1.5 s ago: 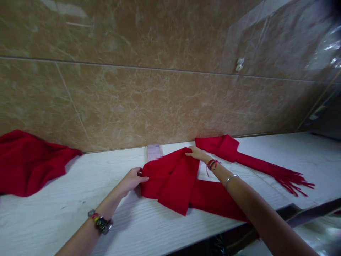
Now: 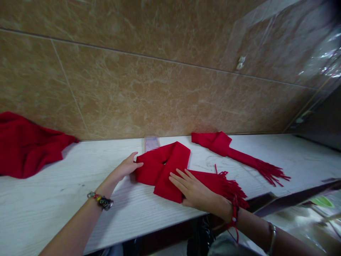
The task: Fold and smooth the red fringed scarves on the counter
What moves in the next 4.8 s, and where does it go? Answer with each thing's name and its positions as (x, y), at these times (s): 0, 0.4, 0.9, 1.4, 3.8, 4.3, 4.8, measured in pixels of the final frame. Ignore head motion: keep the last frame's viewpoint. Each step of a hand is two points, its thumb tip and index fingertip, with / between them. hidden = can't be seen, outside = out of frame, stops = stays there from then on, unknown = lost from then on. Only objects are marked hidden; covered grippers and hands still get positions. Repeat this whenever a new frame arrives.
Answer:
folded red fringed scarf: (172, 171) (171, 168) (172, 173) (171, 171) (218, 141) stops
left hand: (144, 163)/(139, 151) (143, 163)/(140, 151) (142, 164)/(140, 151) (140, 156)/(138, 149) (200, 132)/(198, 133) (198, 131)/(196, 131) (197, 132)/(192, 131)
right hand: (180, 198)/(169, 179) (177, 192)/(168, 178) (182, 193)/(173, 181) (177, 164)/(174, 161) (226, 118)/(227, 119) (222, 126)/(223, 126) (222, 128)/(223, 127)

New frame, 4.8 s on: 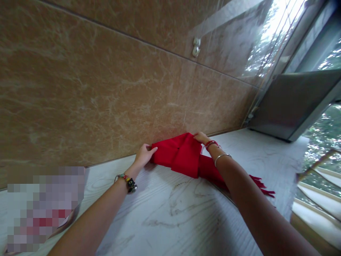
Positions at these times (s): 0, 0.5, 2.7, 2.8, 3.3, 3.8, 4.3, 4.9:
folded red fringed scarf: (186, 156) (187, 154) (196, 150) (196, 152) (196, 153) (193, 148) (192, 147) (192, 152)
left hand: (158, 147)/(152, 146) (158, 155)/(150, 144) unknown
right hand: (190, 135)/(191, 133) (207, 179)/(200, 159) (244, 173)/(236, 174) (242, 180)/(234, 179) (247, 183)/(232, 174) (262, 182)/(252, 181) (242, 168)/(237, 170) (258, 189)/(253, 190)

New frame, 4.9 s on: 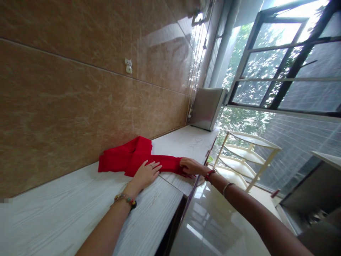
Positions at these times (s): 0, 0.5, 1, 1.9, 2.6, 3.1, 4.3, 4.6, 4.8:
left hand: (159, 172)/(163, 167) (156, 169)/(157, 160) (139, 161)/(139, 154) (104, 161)/(102, 161) (101, 152)/(102, 152) (103, 159)/(101, 157) (112, 168)/(109, 160) (117, 156)/(113, 151) (123, 159)/(123, 153)
right hand: (184, 169)/(182, 171) (173, 160)/(170, 158) (163, 158)/(162, 151) (133, 176)/(129, 163) (145, 165)/(138, 157) (147, 167)/(138, 162) (164, 168)/(157, 168) unknown

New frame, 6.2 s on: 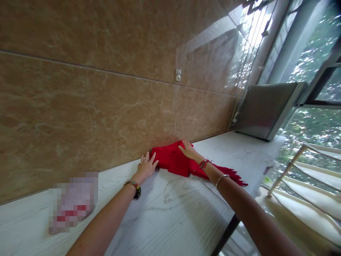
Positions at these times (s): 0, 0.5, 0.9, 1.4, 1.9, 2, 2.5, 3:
left hand: (157, 161)/(155, 153) (123, 221)/(127, 203) outside/(103, 232) outside unknown

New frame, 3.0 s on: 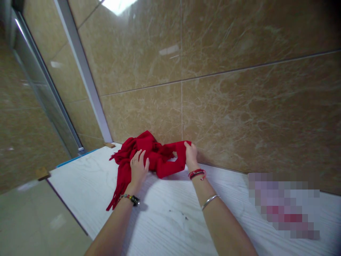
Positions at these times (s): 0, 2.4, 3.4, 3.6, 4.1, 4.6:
loose red fringed scarf: (169, 159) (236, 196) (228, 195) (252, 189) (252, 189) (245, 209)
left hand: (148, 159)/(147, 152) (148, 159)/(148, 146) (163, 175)/(162, 156) (153, 172)/(157, 157) (151, 162)/(153, 150) (178, 175)/(182, 165)
right hand: (189, 138)/(186, 141) (250, 139)/(241, 135) (224, 134)/(225, 129) (198, 141)/(201, 134) (179, 157)/(183, 147) (243, 179)/(231, 167)

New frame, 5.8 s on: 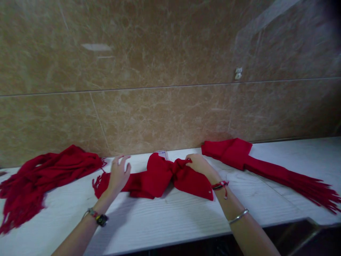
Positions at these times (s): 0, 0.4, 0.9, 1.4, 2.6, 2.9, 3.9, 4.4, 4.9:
loose red fringed scarf: (160, 176) (159, 175) (155, 177) (135, 181) (120, 183) (119, 182) (134, 178) (133, 178) (118, 182)
left hand: (129, 164)/(131, 157) (145, 166)/(151, 164) (147, 166)/(151, 160) unknown
right hand: (187, 163)/(185, 162) (200, 163)/(193, 164) (183, 172)/(178, 172) (182, 172)/(176, 170) (174, 160)/(171, 159) (173, 158)/(171, 156) (189, 149)/(187, 151) (188, 157)/(184, 154) (170, 159)/(168, 157)

